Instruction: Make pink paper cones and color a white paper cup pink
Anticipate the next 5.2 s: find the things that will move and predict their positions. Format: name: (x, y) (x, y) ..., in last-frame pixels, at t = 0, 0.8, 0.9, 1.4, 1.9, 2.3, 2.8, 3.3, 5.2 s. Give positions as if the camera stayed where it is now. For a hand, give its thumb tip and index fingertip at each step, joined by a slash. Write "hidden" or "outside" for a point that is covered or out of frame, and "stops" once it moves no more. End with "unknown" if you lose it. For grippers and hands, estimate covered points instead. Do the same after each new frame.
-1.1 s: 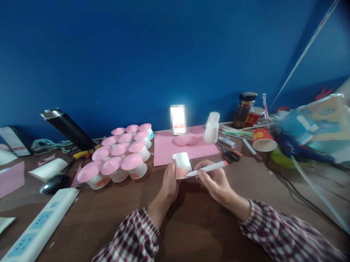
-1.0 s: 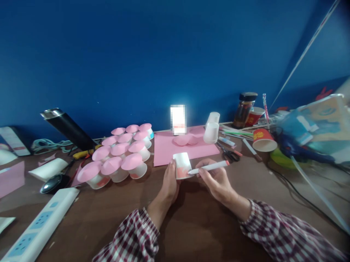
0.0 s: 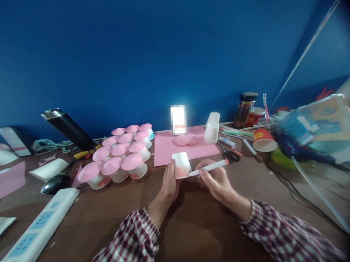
white marker with pink end: (208, 168) (209, 166) (209, 167) (210, 167) (210, 166) (209, 168) (211, 172) (208, 173) (211, 175)

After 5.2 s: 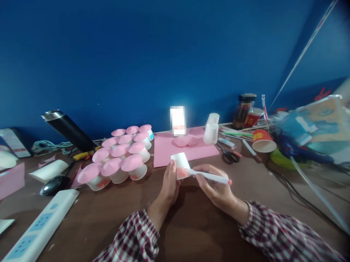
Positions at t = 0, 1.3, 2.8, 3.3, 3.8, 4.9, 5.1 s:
white marker with pink end: (210, 176) (208, 179) (211, 177) (213, 171) (202, 167) (201, 163) (203, 163)
right hand: (198, 175)/(194, 172) (196, 176)/(192, 173) (200, 176)/(196, 172) (205, 167)/(201, 159) (195, 167)/(194, 157) (195, 162)/(193, 154) (196, 162)/(193, 154)

